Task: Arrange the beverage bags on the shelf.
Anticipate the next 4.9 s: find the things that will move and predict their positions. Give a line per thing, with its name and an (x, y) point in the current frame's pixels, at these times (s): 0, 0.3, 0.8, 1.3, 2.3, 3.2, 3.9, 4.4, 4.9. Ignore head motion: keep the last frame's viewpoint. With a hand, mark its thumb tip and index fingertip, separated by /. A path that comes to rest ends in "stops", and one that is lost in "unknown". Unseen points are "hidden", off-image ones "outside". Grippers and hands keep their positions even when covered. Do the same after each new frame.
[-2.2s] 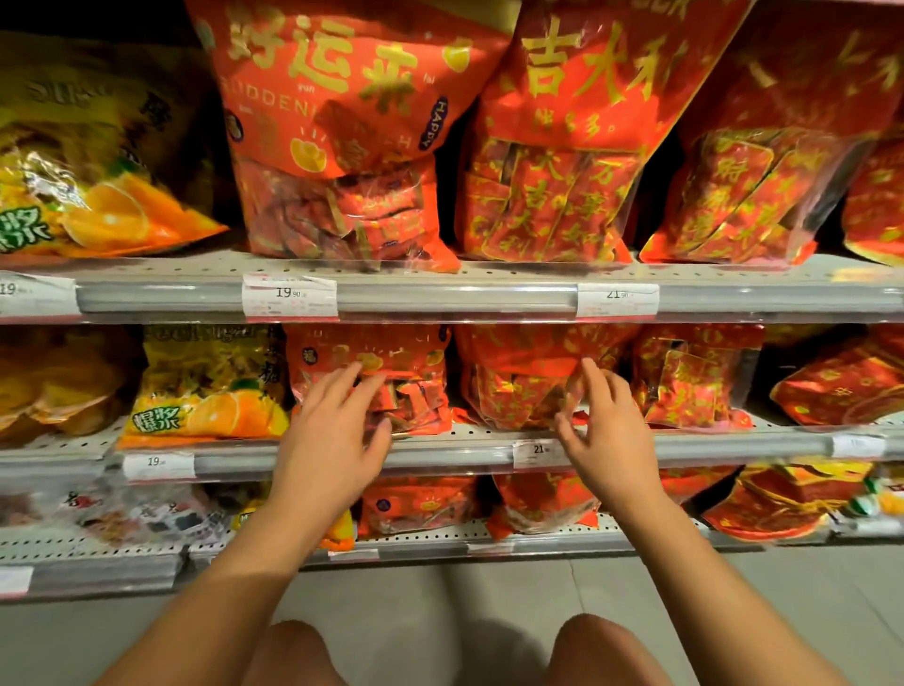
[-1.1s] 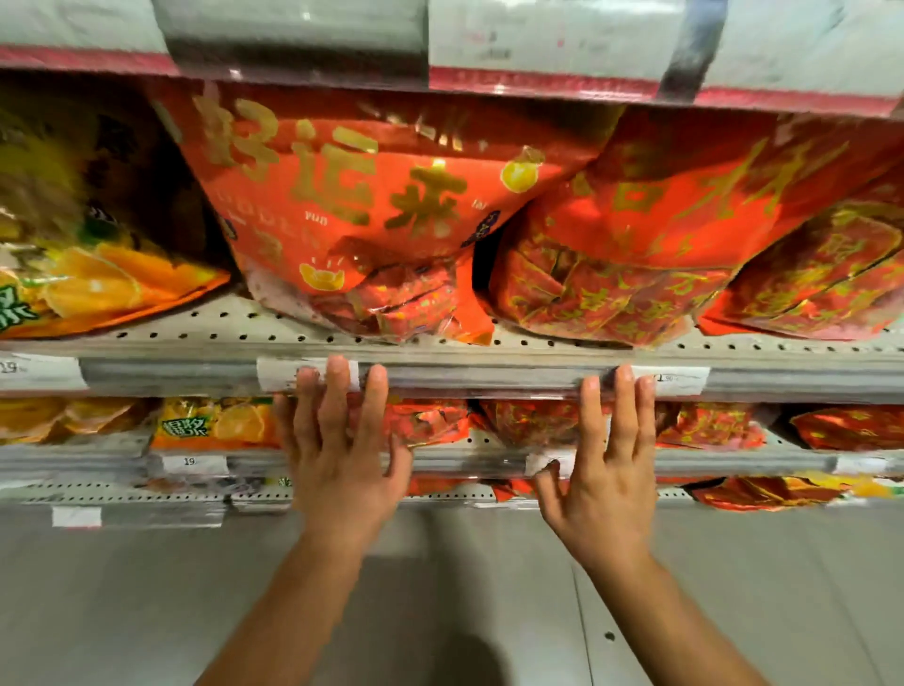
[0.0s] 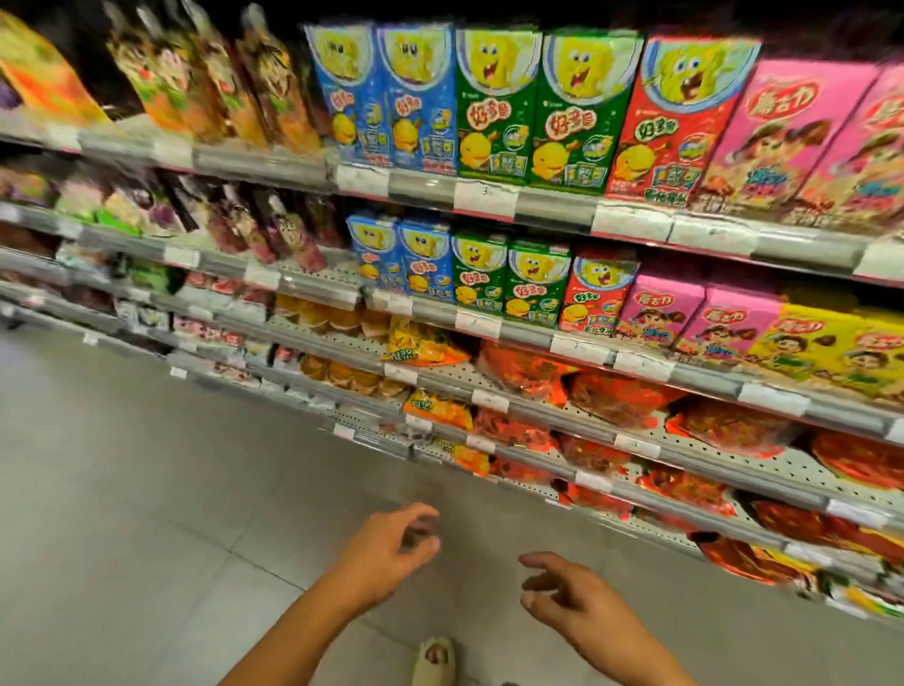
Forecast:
pink peach jelly drink pouch: (298, 240) (298, 240) (298, 240) (298, 240) (298, 240) (270, 241) (105, 54) (115, 46) (117, 50)
left hand: (438, 540)/(442, 514) (367, 529)/(375, 502) (208, 454)/(217, 430) (175, 384)/(187, 363) (175, 184)/(183, 161) (198, 204)/(215, 175) (54, 5)/(89, 8) outside/(100, 8) (79, 3)/(100, 17)
right hand: (524, 602)/(517, 564) (468, 547)/(465, 522) (319, 474)/(323, 457) (262, 401)/(268, 387) (265, 229)/(279, 198) (262, 221)/(266, 224) (93, 10)/outside outside outside

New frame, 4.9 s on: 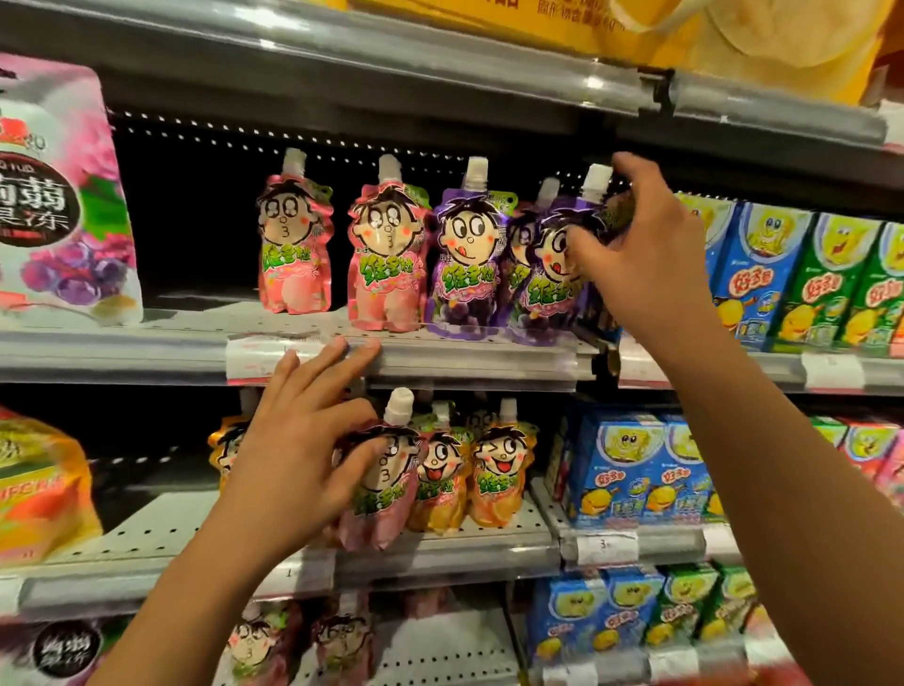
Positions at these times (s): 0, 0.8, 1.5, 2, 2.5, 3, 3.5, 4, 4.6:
pink peach jelly drink pouch: (379, 481) (390, 539) (340, 645) (310, 649) (313, 643) (342, 676) outside (623, 470) (556, 265)
purple grape jelly drink pouch: (554, 269) (524, 671) (489, 655) (482, 631) (485, 623) stops
left hand: (386, 442)/(375, 446) (388, 519)/(376, 512) (332, 618)/(332, 603) (316, 616)/(318, 601) (318, 620)/(318, 604) (350, 641)/(342, 643) outside (445, 438)/(432, 384) (385, 435)/(375, 349)
right hand: (570, 228)/(610, 163) (527, 638)/(542, 618) (515, 629)/(523, 643) (499, 603)/(506, 610) (487, 630)/(502, 592) outside outside (664, 460)/(648, 478) (584, 241)/(583, 245)

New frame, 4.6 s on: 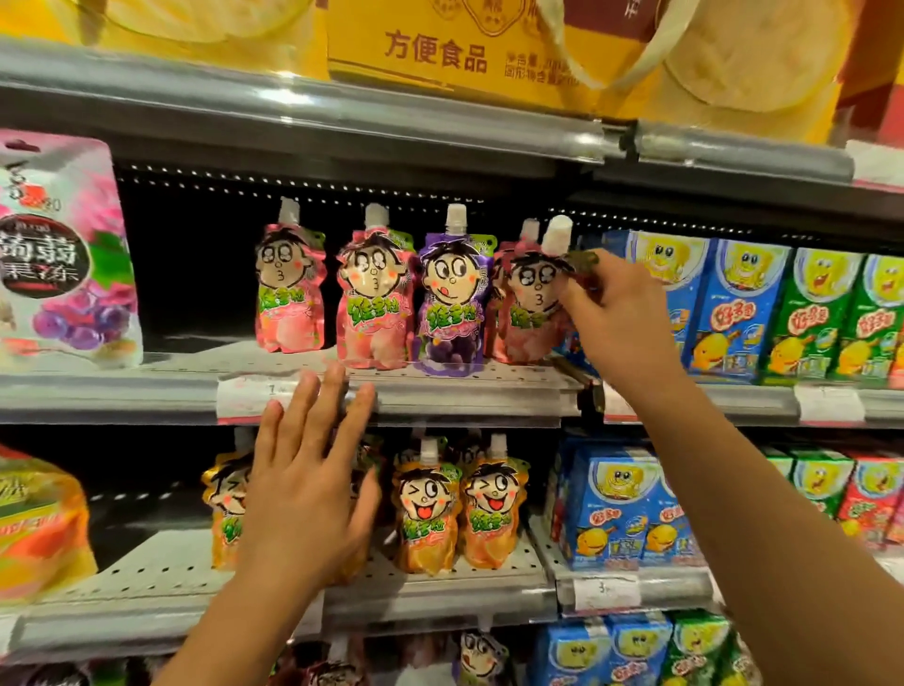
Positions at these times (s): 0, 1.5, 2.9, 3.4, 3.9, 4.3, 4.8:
purple grape jelly drink pouch: (453, 301) (473, 301) outside outside outside outside outside
pink peach jelly drink pouch: (421, 651) (421, 651) hidden hidden hidden outside (449, 661)
left hand: (368, 470)/(359, 385) (365, 472)/(357, 386) (455, 668)/(437, 647) (439, 622)/(427, 594) (426, 626)/(426, 613) outside/(427, 685) (433, 613)/(441, 610)
right hand: (559, 278)/(560, 281) (482, 259)/(493, 243) outside outside outside outside (564, 677)/(566, 664)

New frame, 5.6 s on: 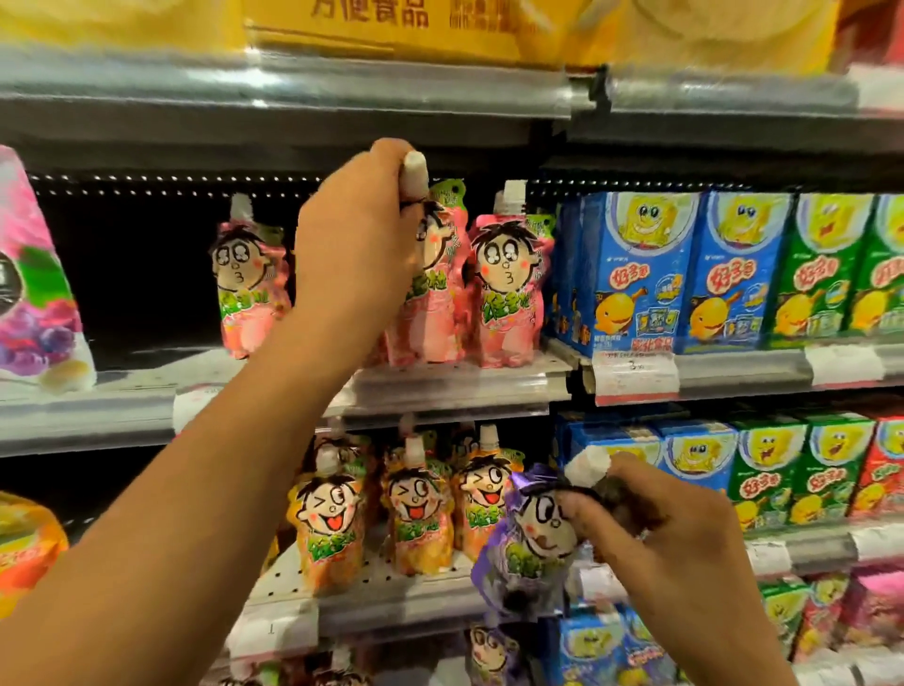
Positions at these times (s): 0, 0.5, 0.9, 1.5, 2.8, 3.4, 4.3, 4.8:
purple grape jelly drink pouch: (490, 656) (490, 656) (490, 656) (490, 656) (490, 656) (490, 656) outside (429, 673)
purple grape jelly drink pouch: (531, 545) (531, 574) (502, 582) outside hidden hidden hidden hidden
pink peach jelly drink pouch: (432, 280) (435, 291) (432, 292) (425, 312) stops
left hand: (408, 202)/(408, 169) (416, 225)/(409, 177) (414, 245)/(398, 167) outside/(326, 645) outside/(233, 627) outside/(232, 627) outside/(233, 630) outside/(234, 631)
right hand: (558, 501)/(570, 496) (586, 532)/(562, 478) (523, 549)/(518, 530) (462, 663)/(472, 661) unknown

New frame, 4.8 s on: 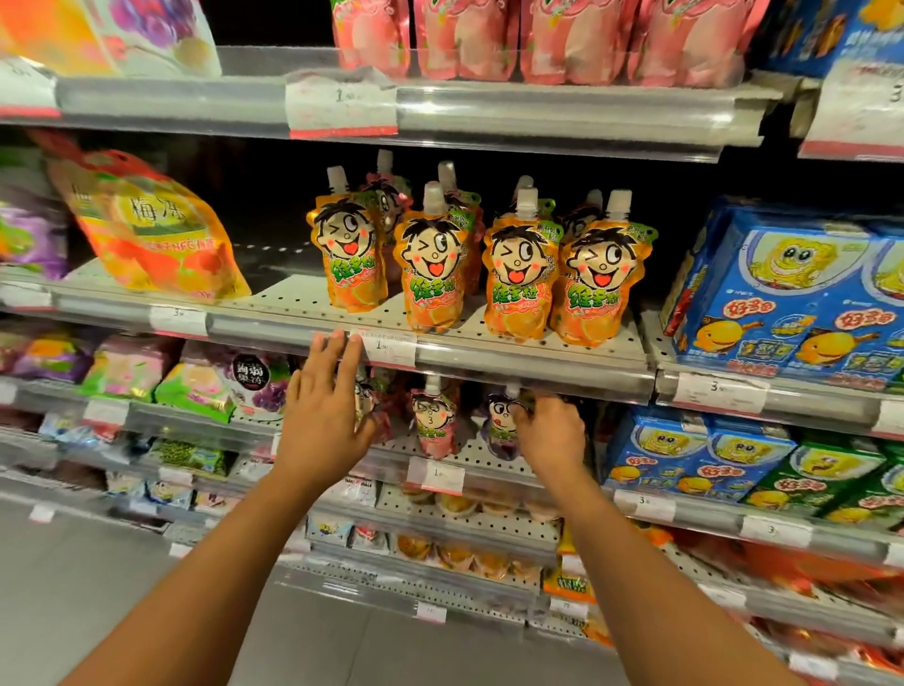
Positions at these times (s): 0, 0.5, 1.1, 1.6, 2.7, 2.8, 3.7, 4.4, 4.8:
pink peach jelly drink pouch: (434, 419) (434, 419) (428, 420) (438, 458) (663, 429) (662, 439) (638, 322) (592, 282) (592, 282)
orange jelly drink pouch: (599, 280) (599, 280) (599, 280) (599, 280) (624, 237) (620, 240) (490, 344) (401, 399) (430, 455)
left hand: (372, 417)/(351, 340) (362, 420)/(349, 343) (348, 415)/(347, 342) (348, 422)/(349, 346) (642, 244)/(627, 179) (634, 249)/(607, 188) (499, 300)/(477, 277) (405, 373)/(394, 337) (445, 418)/(444, 389)
right hand: (518, 405)/(532, 412) (505, 412)/(527, 405) (416, 415)/(448, 394) (449, 441)/(459, 443) (701, 408)/(731, 436) (701, 419)/(710, 437) (676, 306)/(680, 307) (608, 284)/(661, 235) (430, 441)/(436, 408)

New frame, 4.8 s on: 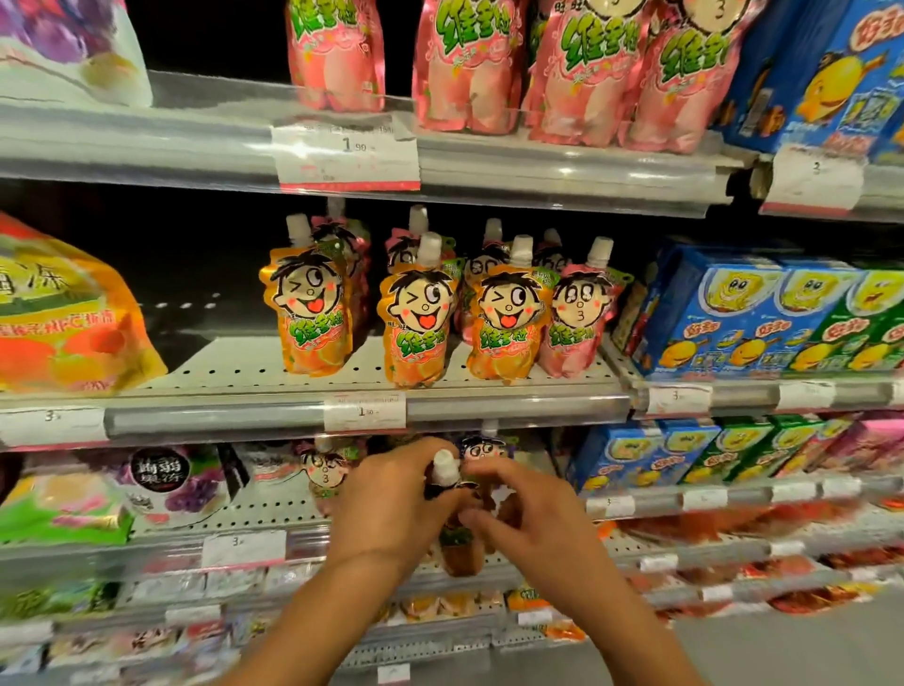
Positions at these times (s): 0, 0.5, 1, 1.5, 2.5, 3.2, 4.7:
orange jelly drink pouch: (459, 526) (466, 607) (508, 545) (544, 528) (545, 457) stops
pink peach jelly drink pouch: (398, 451) (398, 451) (418, 454) (410, 483) (430, 530) (537, 528) (573, 493)
left hand: (467, 481)/(459, 449) (449, 559)/(462, 520) (418, 443)/(406, 444) (408, 477)/(406, 468) (428, 512)/(434, 509) (542, 496)/(549, 476) (480, 300)/(469, 291)
right hand: (461, 511)/(458, 473) (464, 572)/(467, 562) (528, 523)/(533, 530) (561, 509)/(567, 516) (553, 495)/(580, 450) (556, 507)/(565, 490) (605, 474)/(622, 480)

